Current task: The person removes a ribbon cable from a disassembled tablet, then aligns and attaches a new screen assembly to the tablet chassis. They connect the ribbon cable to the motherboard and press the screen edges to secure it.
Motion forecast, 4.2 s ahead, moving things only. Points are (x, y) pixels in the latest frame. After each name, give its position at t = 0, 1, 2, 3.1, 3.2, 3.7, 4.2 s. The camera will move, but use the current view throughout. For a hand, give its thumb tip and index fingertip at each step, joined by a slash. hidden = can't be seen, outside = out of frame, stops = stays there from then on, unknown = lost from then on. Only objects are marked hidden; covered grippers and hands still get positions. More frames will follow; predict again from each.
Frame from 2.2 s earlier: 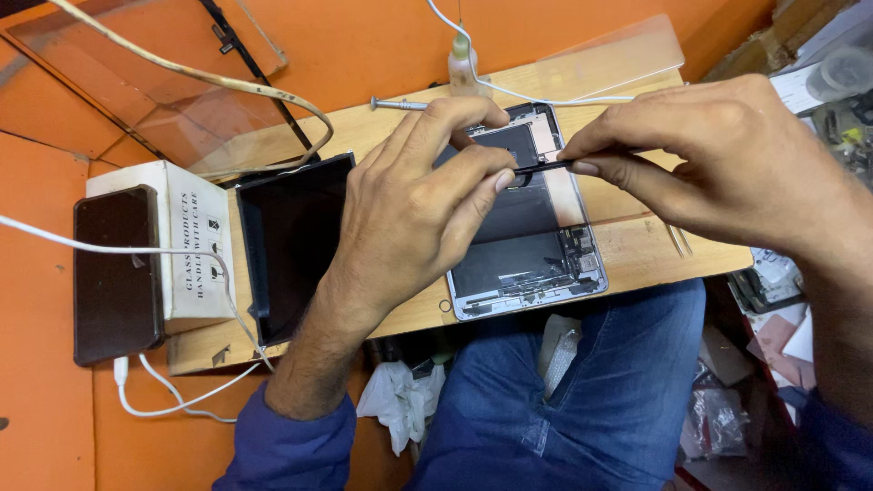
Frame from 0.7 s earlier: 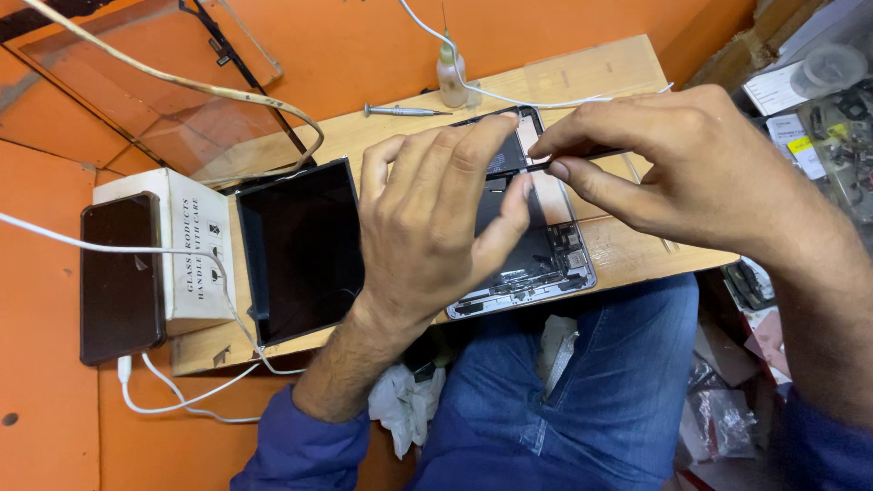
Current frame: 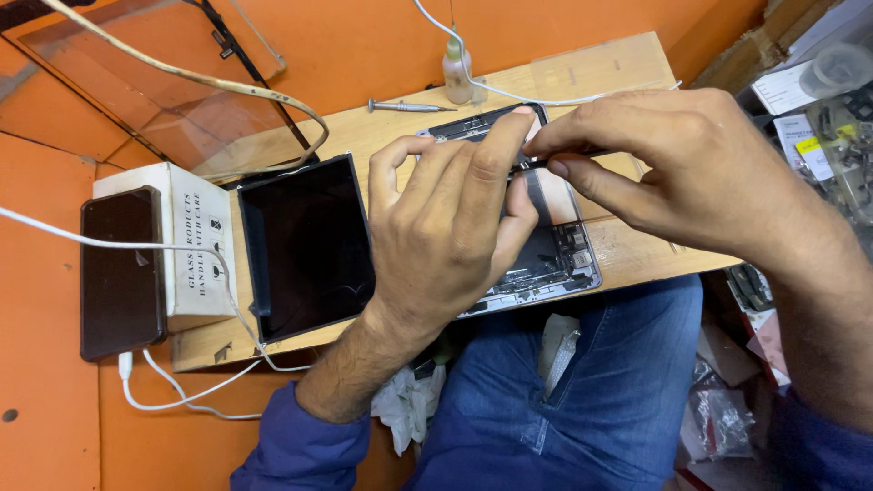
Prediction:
black-framed touchscreen glass with red tab: (593, 154) (578, 163) (567, 165) (576, 166) (575, 167) (580, 165) (555, 171)
left hand: (514, 180)/(514, 120) (501, 195)/(499, 151) (504, 172)/(506, 155) (508, 189)/(503, 171) (511, 188)/(503, 170) (512, 189)/(509, 169) (494, 193)/(488, 172)
right hand: (564, 174)/(550, 140) (566, 178)/(533, 158) (566, 181)/(527, 176) (534, 181)/(541, 156) (531, 183)/(539, 161) (539, 184)/(545, 159) (517, 189)/(528, 168)

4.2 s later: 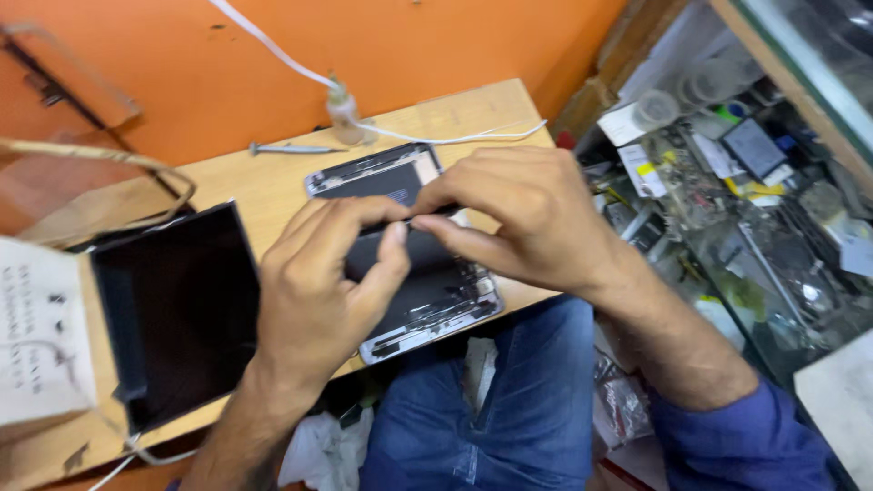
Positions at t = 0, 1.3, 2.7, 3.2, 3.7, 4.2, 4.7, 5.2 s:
black-framed touchscreen glass with red tab: (457, 209) (465, 205) (464, 203) (474, 199) (473, 198) (490, 198) (513, 193) (488, 227)
left hand: (401, 232)/(393, 211) (416, 232)/(405, 210) (412, 229)/(404, 207) (395, 241)/(404, 201) (416, 248)/(403, 186) (389, 205)/(398, 173) (362, 172)/(416, 186) (267, 180)/(413, 169)
right hand: (422, 227)/(431, 207) (436, 215)/(437, 196) (435, 215)/(438, 194) (444, 218)/(442, 191) (446, 215)/(441, 189) (453, 201)/(449, 185) (653, 187)/(611, 156) (671, 195)/(580, 140)

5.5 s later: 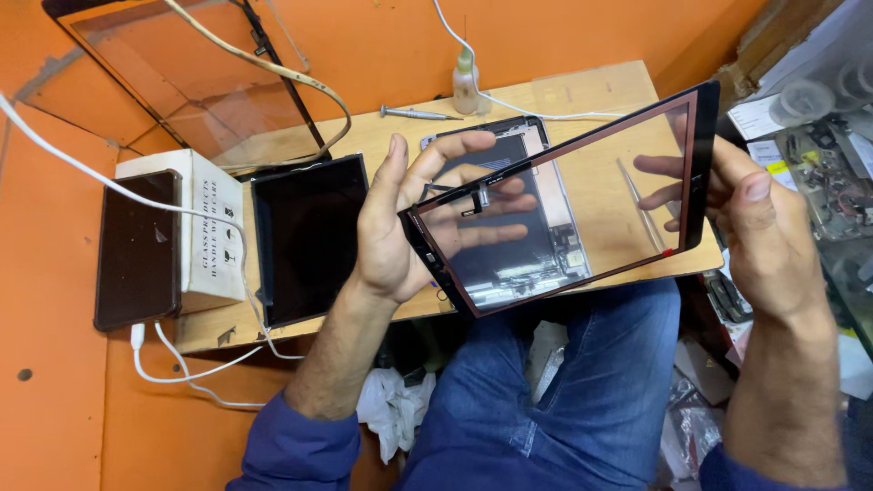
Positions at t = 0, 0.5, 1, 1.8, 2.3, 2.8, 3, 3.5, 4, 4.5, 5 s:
black-framed touchscreen glass with red tab: (569, 207) (568, 237) (581, 240) (586, 190) (611, 162) (606, 160) (606, 163) (598, 165) stops
left hand: (389, 137)/(495, 138) (397, 169)/(506, 170) (412, 179)/(511, 173) (405, 193)/(457, 183) (429, 192)/(419, 165) (495, 195)/(494, 169) (513, 203)/(523, 173) (520, 214)/(502, 191) (490, 185)/(483, 161) (487, 193)/(487, 168) (492, 188)/(490, 161)
right hand: (760, 177)/(676, 132) (730, 189)/(663, 143) (749, 190)/(666, 152) (716, 234)/(624, 181) (709, 201)/(623, 157) (703, 188)/(613, 148) (694, 185)/(599, 150) (686, 188)/(590, 162) (687, 190)/(592, 159) (684, 192)/(585, 161) (682, 196)/(588, 161)

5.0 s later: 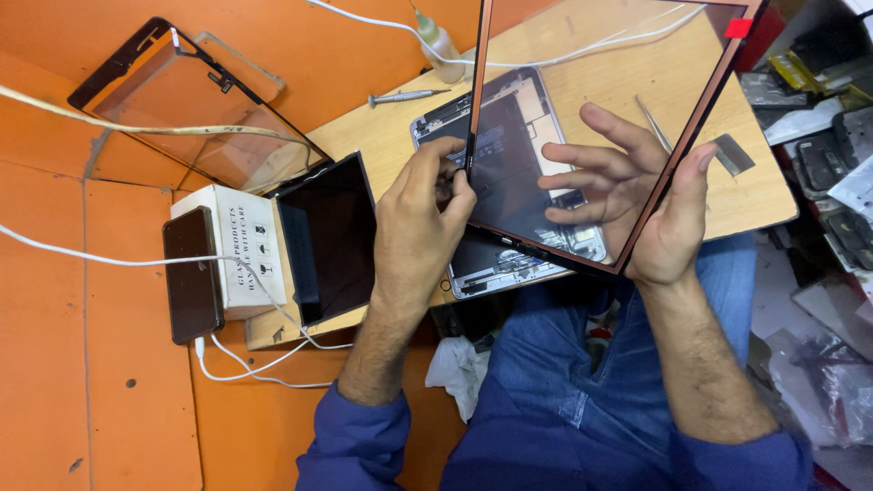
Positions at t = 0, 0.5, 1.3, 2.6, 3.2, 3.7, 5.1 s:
black-framed touchscreen glass with red tab: (596, 125) (619, 108) (601, 106) outside (856, 310) (862, 317) (821, 310)
opened tablet chassis with battery: (507, 180) (507, 180) (507, 180) (515, 183) (489, 212) (507, 190) (476, 181)
small needle-tip squeeze bottle: (441, 52) (441, 52) (441, 52) (441, 52) (441, 52) (441, 52) (317, 91)
left hand: (467, 174)/(456, 143) (467, 186)/(401, 112) (468, 226)/(426, 178) (501, 313)/(459, 234) (579, 341)/(493, 285) (571, 320)/(516, 256) (301, 41)/(280, 61)
right hand: (716, 148)/(588, 112) (745, 138)/(611, 99) (775, 131)/(632, 91) outside outside outside outside/(853, 313)

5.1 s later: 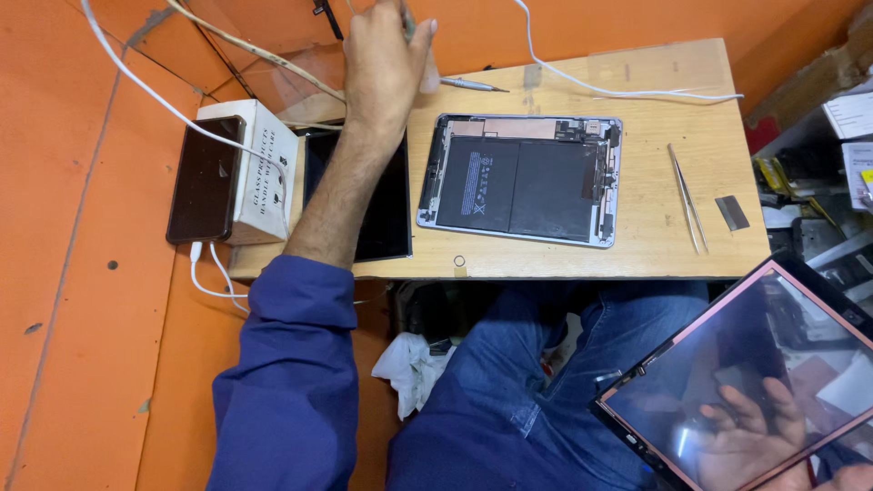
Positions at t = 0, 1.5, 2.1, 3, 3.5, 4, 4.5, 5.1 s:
black-framed touchscreen glass with red tab: (747, 386) (772, 399) (751, 393) (777, 397) (738, 212) (757, 110) (717, 101) (654, 92)
opened tablet chassis with battery: (521, 179) (521, 179) (521, 179) (517, 196) (513, 204) (535, 200) (535, 200) (528, 196)
small needle-tip squeeze bottle: (424, 65) (391, 95) stops
small silver screwdriver: (471, 85) (482, 96) (452, 113) (400, 143) stops
white cable with stripped end: (537, 61) (537, 61) (537, 61) (537, 61) (537, 61) (537, 61) (497, 82) (516, 102)
left hand: (430, 24)/(405, 32) (467, 91)/(474, 80) (421, 126)/(422, 123) (539, 262)/(532, 210) (550, 249)/(529, 200) (544, 90)/(549, 68) (473, 71)/(472, 66) (522, 260)/(511, 212)
right hand: (840, 455)/(770, 395) (848, 466)/(788, 400) (814, 452)/(783, 399) outside/(794, 406) outside/(767, 196) outside/(775, 88) outside/(734, 83) (669, 18)/(654, 76)

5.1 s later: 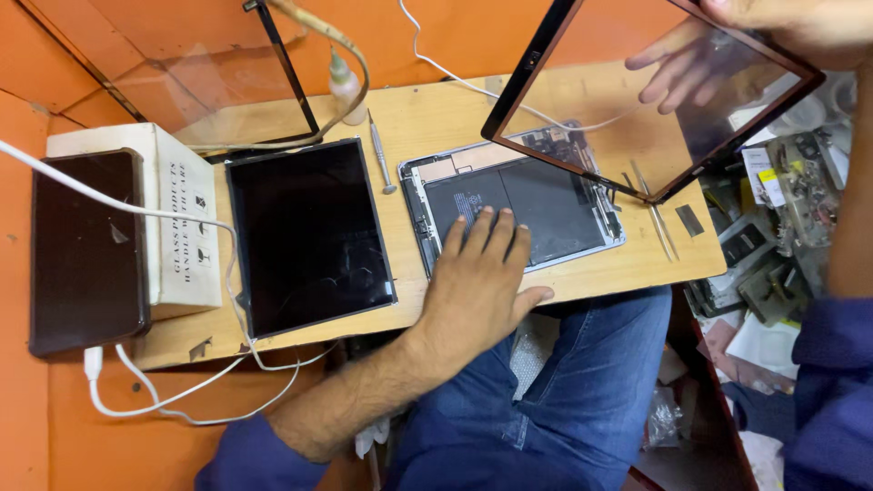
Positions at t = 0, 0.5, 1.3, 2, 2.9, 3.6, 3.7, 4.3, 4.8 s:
black-framed touchscreen glass with red tab: (648, 85) (598, 93) (570, 108) (537, 61) (533, 47) (529, 56) (530, 58) (525, 63) (521, 64)
opened tablet chassis with battery: (511, 199) (491, 208) (502, 204) (508, 219) (515, 210) stops
left hand: (541, 285)/(519, 230) (486, 281)/(498, 247) (476, 131)/(476, 100) (458, 86)/(446, 61) (463, 87)/(450, 64) (465, 88)/(454, 65) (463, 87)/(452, 62) stops
right hand: (686, 5)/(638, 64) (634, 22)/(594, 61) (580, 32)/(568, 87) (556, 284)/(557, 247) (574, 158)/(570, 141) (568, 153)/(552, 138) (569, 156)/(552, 140) (568, 158)/(548, 138) (565, 160)/(544, 139)

